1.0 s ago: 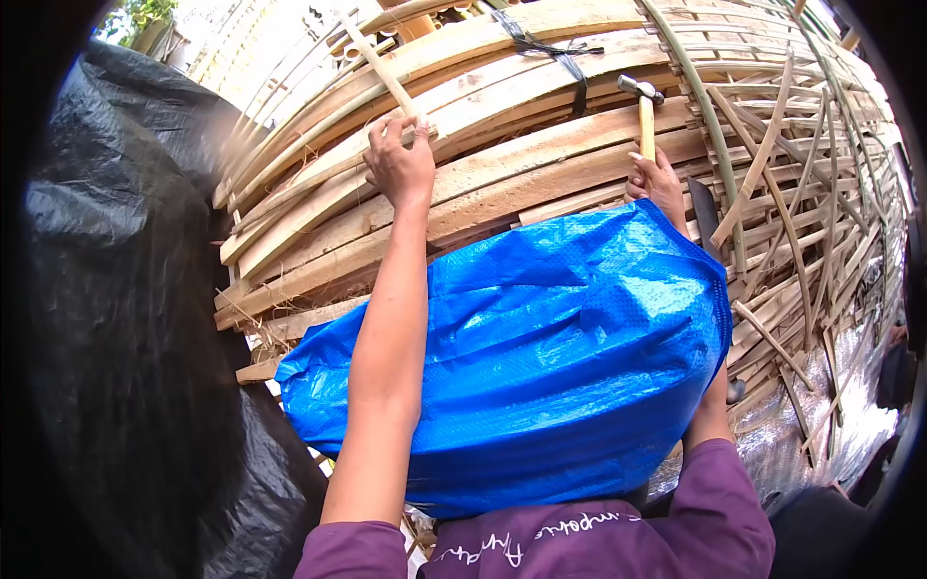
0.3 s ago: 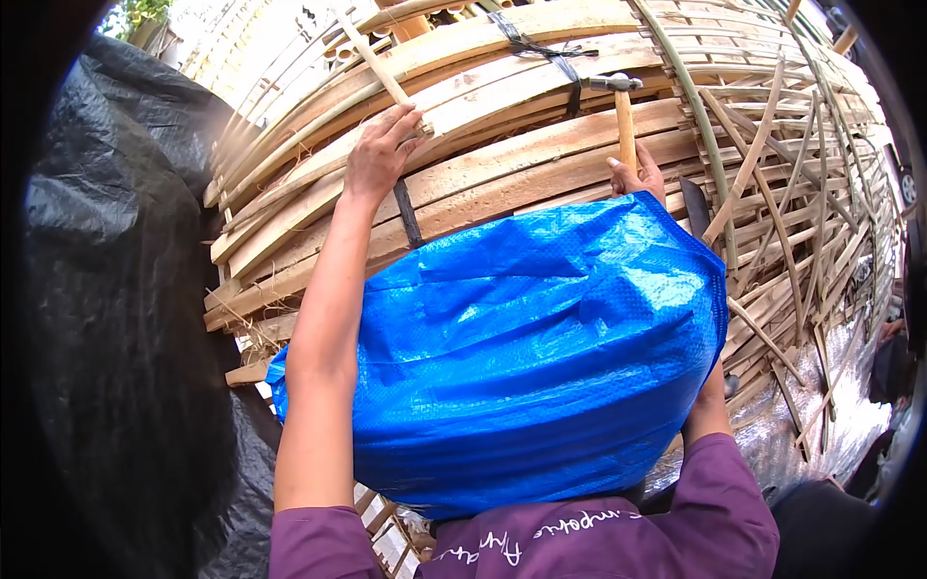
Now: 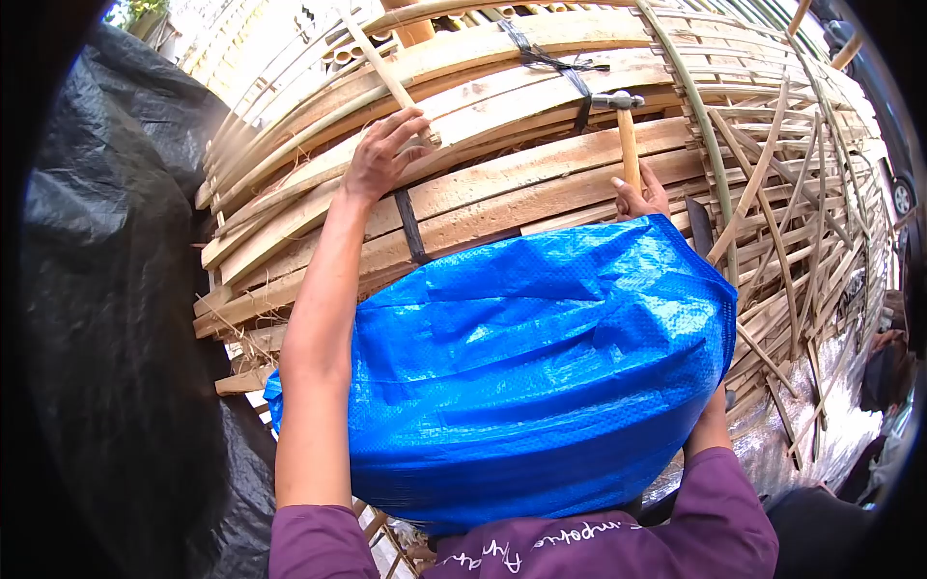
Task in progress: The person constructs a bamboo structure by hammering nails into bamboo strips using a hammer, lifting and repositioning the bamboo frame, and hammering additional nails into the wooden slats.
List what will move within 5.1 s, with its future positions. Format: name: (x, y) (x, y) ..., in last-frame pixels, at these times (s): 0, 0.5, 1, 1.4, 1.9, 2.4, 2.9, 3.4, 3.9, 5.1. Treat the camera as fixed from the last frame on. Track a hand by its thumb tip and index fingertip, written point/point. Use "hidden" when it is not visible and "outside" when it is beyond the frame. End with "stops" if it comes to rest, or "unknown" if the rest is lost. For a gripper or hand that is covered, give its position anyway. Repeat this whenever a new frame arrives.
hammer with wooden handle: (627, 138) (625, 136) (622, 135) (624, 137) (602, 129) (472, 101) (473, 120) (477, 123) (480, 107) (566, 148)
left hand: (422, 149)/(427, 119) (424, 147)/(418, 110) (428, 140)/(423, 116) (428, 141)/(422, 115) (433, 154)/(411, 113) (435, 157)/(397, 108) (434, 157)/(400, 110) (437, 157)/(403, 109) (437, 157)/(404, 111) (436, 162)/(416, 122)
right hand: (614, 180)/(620, 160) (612, 181)/(625, 160) (612, 181)/(625, 161) (612, 182)/(623, 161) (605, 188)/(613, 154) (507, 152)/(491, 109) (510, 163)/(496, 124) (512, 164)/(498, 128) (511, 152)/(502, 114) (595, 177)/(591, 142)

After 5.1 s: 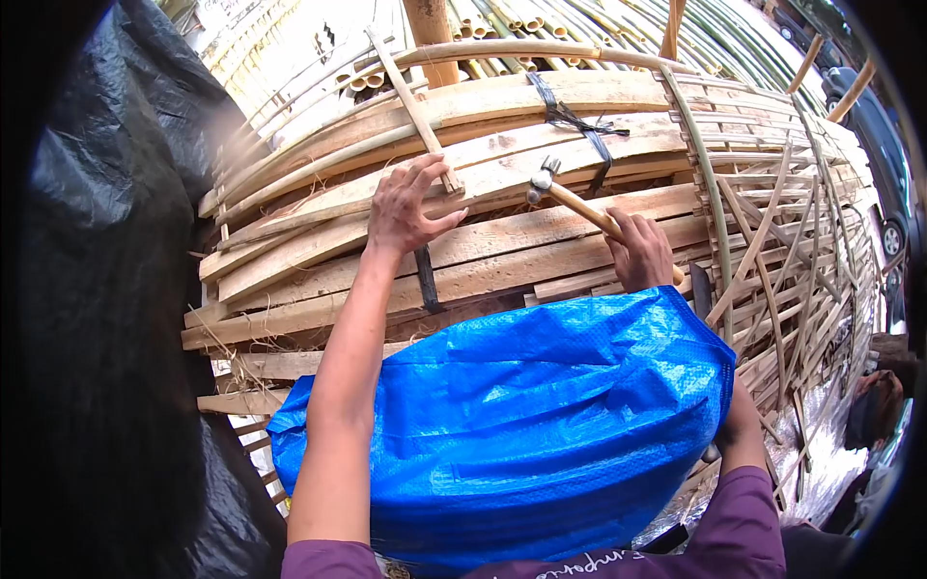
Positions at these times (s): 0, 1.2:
hammer with wooden handle: (585, 210) (488, 162)
left hand: (459, 212)/(445, 168) (427, 216)/(426, 173)

